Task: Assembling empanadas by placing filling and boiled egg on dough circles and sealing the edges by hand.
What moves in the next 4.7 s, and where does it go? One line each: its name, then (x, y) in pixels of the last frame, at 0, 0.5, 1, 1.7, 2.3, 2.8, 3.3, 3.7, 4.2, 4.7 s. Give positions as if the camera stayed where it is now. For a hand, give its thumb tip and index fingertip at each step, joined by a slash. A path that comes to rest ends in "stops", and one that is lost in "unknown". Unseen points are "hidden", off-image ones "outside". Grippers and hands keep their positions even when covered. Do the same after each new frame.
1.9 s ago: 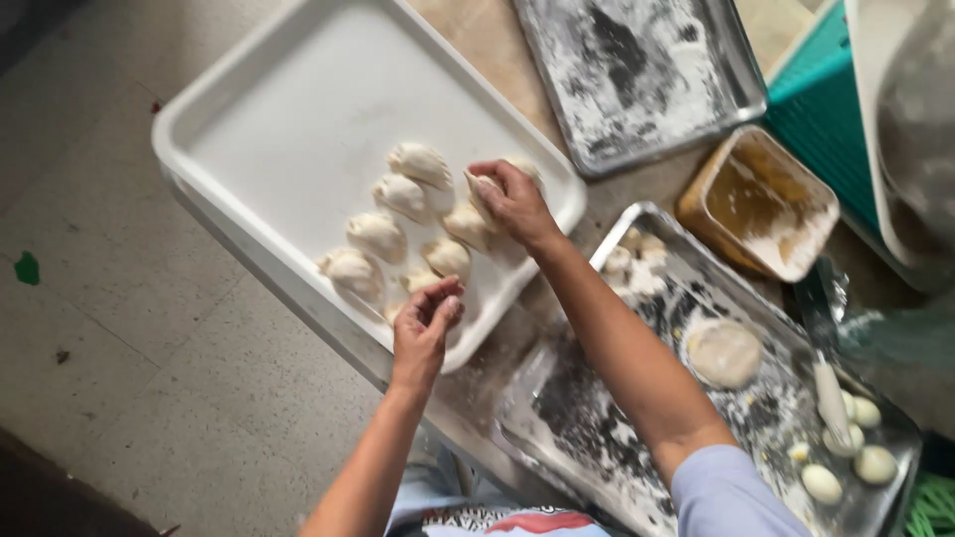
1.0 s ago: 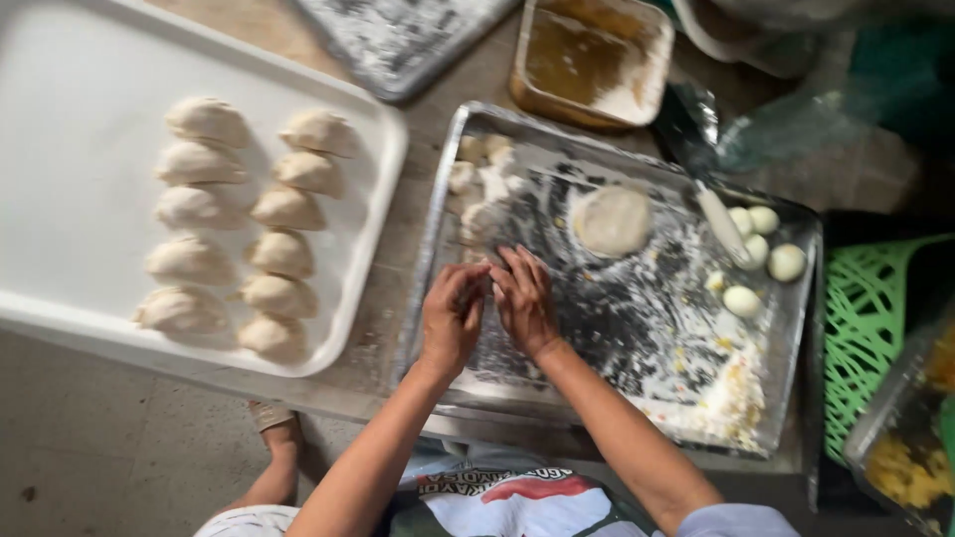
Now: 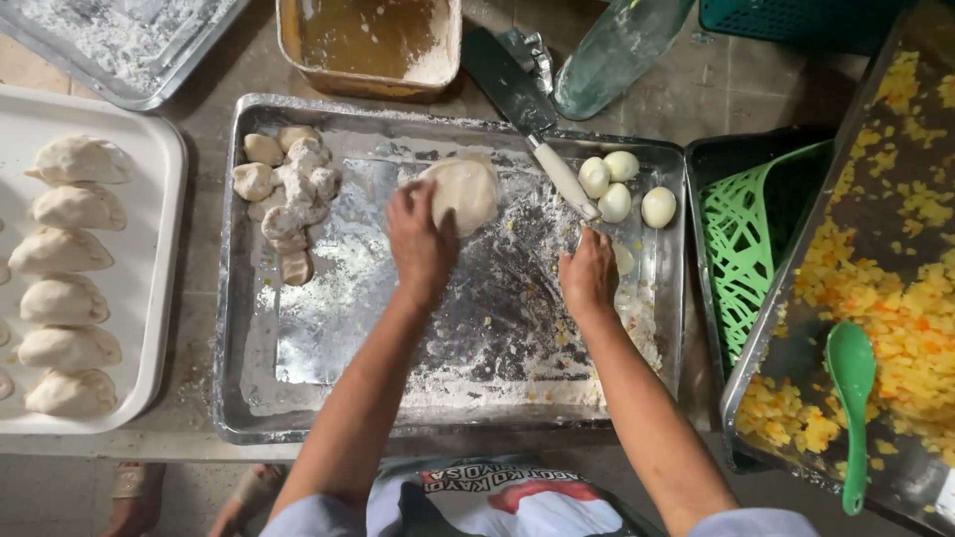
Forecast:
dough circle (folded into an empanada): (461, 195) (463, 196) (443, 300) (432, 313) stops
small piece of boiled egg: (580, 244) (579, 239) (573, 244) (440, 309) (488, 319) (459, 306) (465, 306) (449, 307) (449, 311) (444, 314)
left hand: (450, 213)/(438, 183) (426, 181)/(433, 181) (441, 241)/(446, 229) (414, 341)/(409, 327) (441, 321)/(438, 294) (435, 316)/(433, 306) (436, 320)/(432, 308) (428, 316)/(428, 310) (424, 321)/(423, 309) (416, 323)/(414, 305)
right hand: (564, 255)/(583, 232) (575, 261)/(585, 237) (571, 248)/(573, 241) (443, 317)/(430, 305) (498, 317)/(490, 309) (471, 309)/(463, 298) (475, 311)/(472, 303) (462, 311)/(458, 303) (477, 314)/(474, 298) (467, 322)/(468, 303)

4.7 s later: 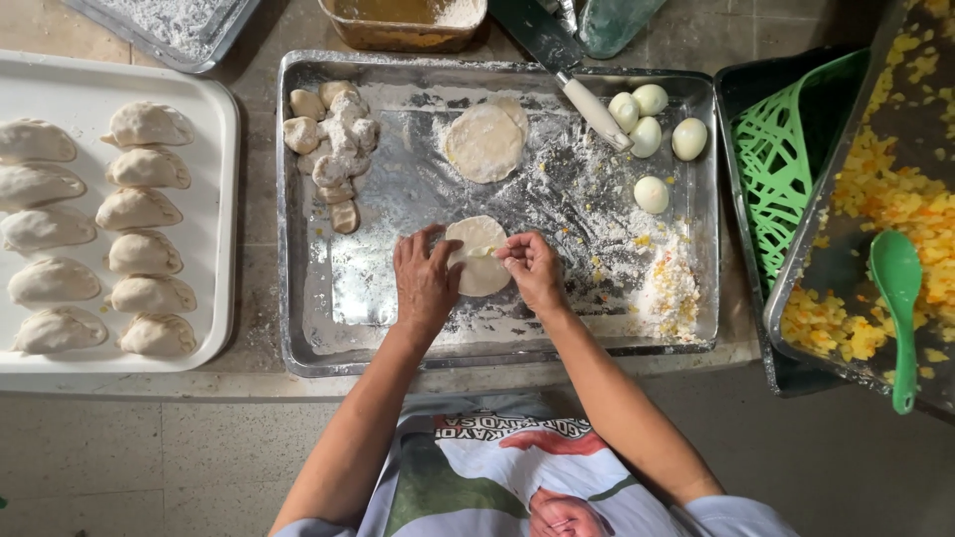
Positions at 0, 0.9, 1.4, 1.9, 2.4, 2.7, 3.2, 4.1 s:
dough circle (folded into an empanada): (477, 255) (489, 256) (485, 243) (497, 259) stops
green plastic spoon: (898, 301) (898, 301) (876, 282) outside (890, 304) (872, 305) (890, 301) (840, 301)
left hand: (458, 265)/(457, 246) (494, 266)/(492, 243) (534, 261)/(533, 238) (802, 309)/(836, 274) (795, 288)/(818, 236) (766, 303)/(798, 247) (757, 300)/(789, 242) (824, 239)/(835, 235)
right hand: (507, 261)/(507, 243) (834, 263)/(841, 259) (872, 334)/(893, 321) outside (924, 377)/(914, 332) (908, 368)/(898, 334) (893, 358)/(900, 340) (852, 354)/(857, 334)

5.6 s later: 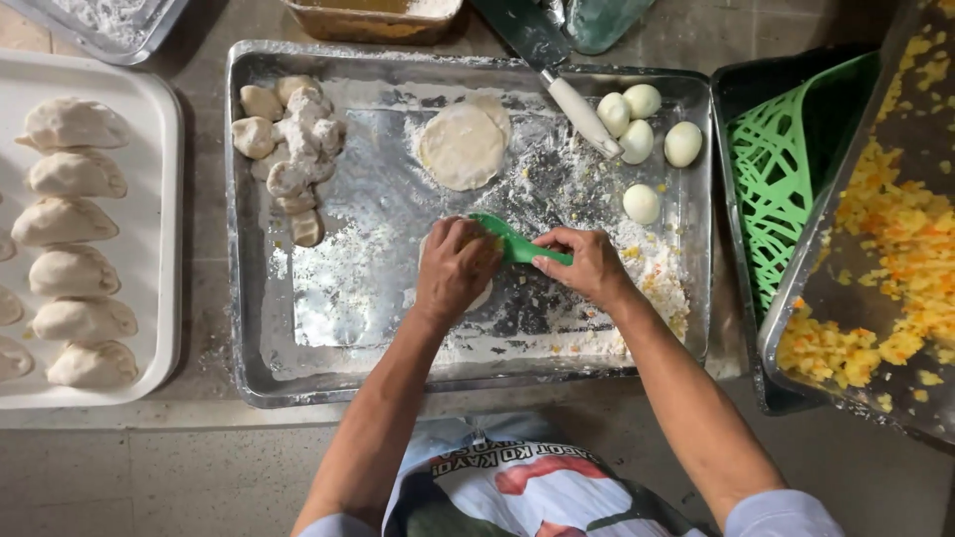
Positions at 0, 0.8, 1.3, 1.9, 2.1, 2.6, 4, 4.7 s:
dough circle (folded into an empanada): (473, 283) (473, 283) (456, 263) (453, 268) (453, 267) (452, 266) (454, 245) (464, 245)
green plastic spoon: (515, 245) (518, 249) (585, 232) (594, 238) stops
left hand: (502, 250)/(496, 240) (480, 253)/(475, 253) (491, 264)/(480, 255) (452, 248)/(448, 250) (442, 256)/(439, 262) (461, 299)/(433, 287) (474, 259)/(472, 254) (446, 229)/(443, 205)
right hand: (534, 262)/(532, 246) (552, 270)/(549, 256) (611, 260)/(614, 252) (497, 283)/(498, 287) (475, 302)/(476, 299) (494, 269)/(479, 267) (494, 258)/(490, 255) (468, 265)/(464, 229)

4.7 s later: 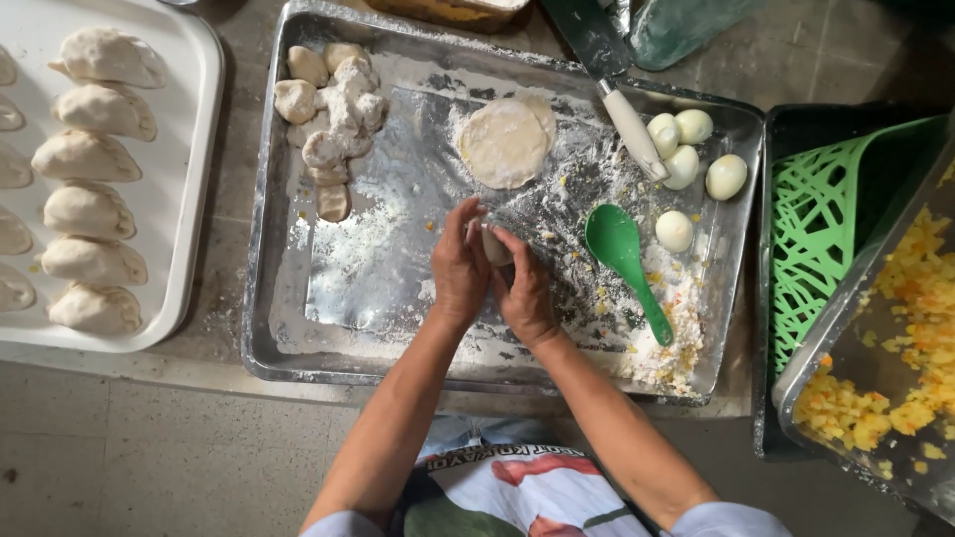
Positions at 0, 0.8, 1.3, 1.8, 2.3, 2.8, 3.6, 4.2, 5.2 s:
dough circle (folded into an empanada): (494, 248) (481, 246) (485, 245) (488, 253) (513, 251) (512, 250) (495, 252) (488, 256) (481, 258)
left hand: (474, 226)/(476, 201) (469, 243)/(459, 225) (473, 236)/(474, 214) (462, 236)/(471, 229) (514, 265)/(517, 240) (520, 270)/(518, 254) (510, 277)/(495, 232) (501, 282)/(490, 237) (490, 278)/(480, 236)
right hand: (490, 266)/(492, 229) (479, 255)/(489, 223) (479, 252)/(485, 225) (528, 254)/(518, 228) (550, 278)/(532, 261) (545, 283)/(526, 271) (545, 262)/(520, 251) (539, 263)/(503, 251) (523, 257)/(490, 251)

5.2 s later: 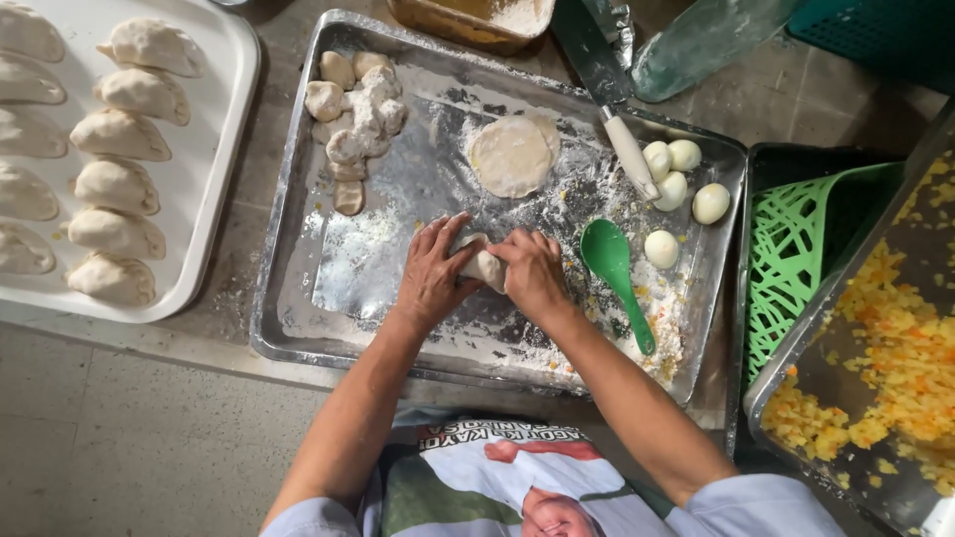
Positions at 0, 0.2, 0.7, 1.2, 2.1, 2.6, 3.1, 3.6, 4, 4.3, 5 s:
dough circle (folded into an empanada): (482, 263) (480, 266) (479, 267) (479, 272) (465, 273) (459, 271) (500, 256) (67, 141) outside outside hidden
left hand: (490, 282)/(484, 242) (482, 285)/(474, 237) (477, 280)/(468, 242) (466, 279)/(459, 259) (453, 275)/(450, 258) (456, 264)/(450, 245) (415, 249)/(414, 226) (382, 290)/(382, 281) (332, 294)/(334, 285) (357, 287)/(356, 281) (583, 326)/(591, 285)
right hand: (521, 264)/(491, 257) (518, 250)/(490, 248) (509, 240)/(485, 242) (501, 240)/(480, 245) (470, 257)/(461, 268) (450, 277)/(454, 248) (505, 250)/(510, 230) (96, 140)/(77, 97) outside outside (648, 290)/(647, 279)

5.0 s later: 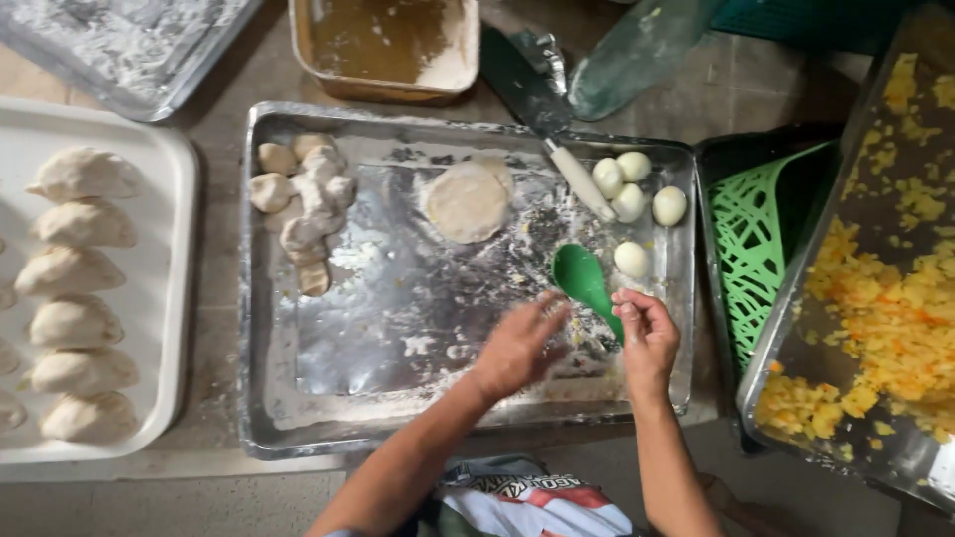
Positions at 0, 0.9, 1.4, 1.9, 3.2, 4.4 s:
green plastic spoon: (588, 286) (588, 288) (600, 304) (652, 343) (657, 356) (657, 356)
peeled boiled egg: (631, 258) (631, 258) (631, 258) (628, 259) (553, 243) (557, 241)
wide-bladed spatula with white handle: (548, 143) (548, 143) (548, 143) (548, 143) (616, 337) (606, 345)
left hand: (571, 350)/(571, 309) (444, 192)/(435, 180) (539, 259)/(542, 232) (630, 285)/(643, 262) (561, 262)/(562, 222) (559, 262)/(563, 221)
right hand: (627, 302)/(625, 292) (642, 324)/(641, 311) (628, 355)/(635, 329) (680, 373)/(688, 357) (603, 349)/(615, 329) (595, 349)/(599, 333)

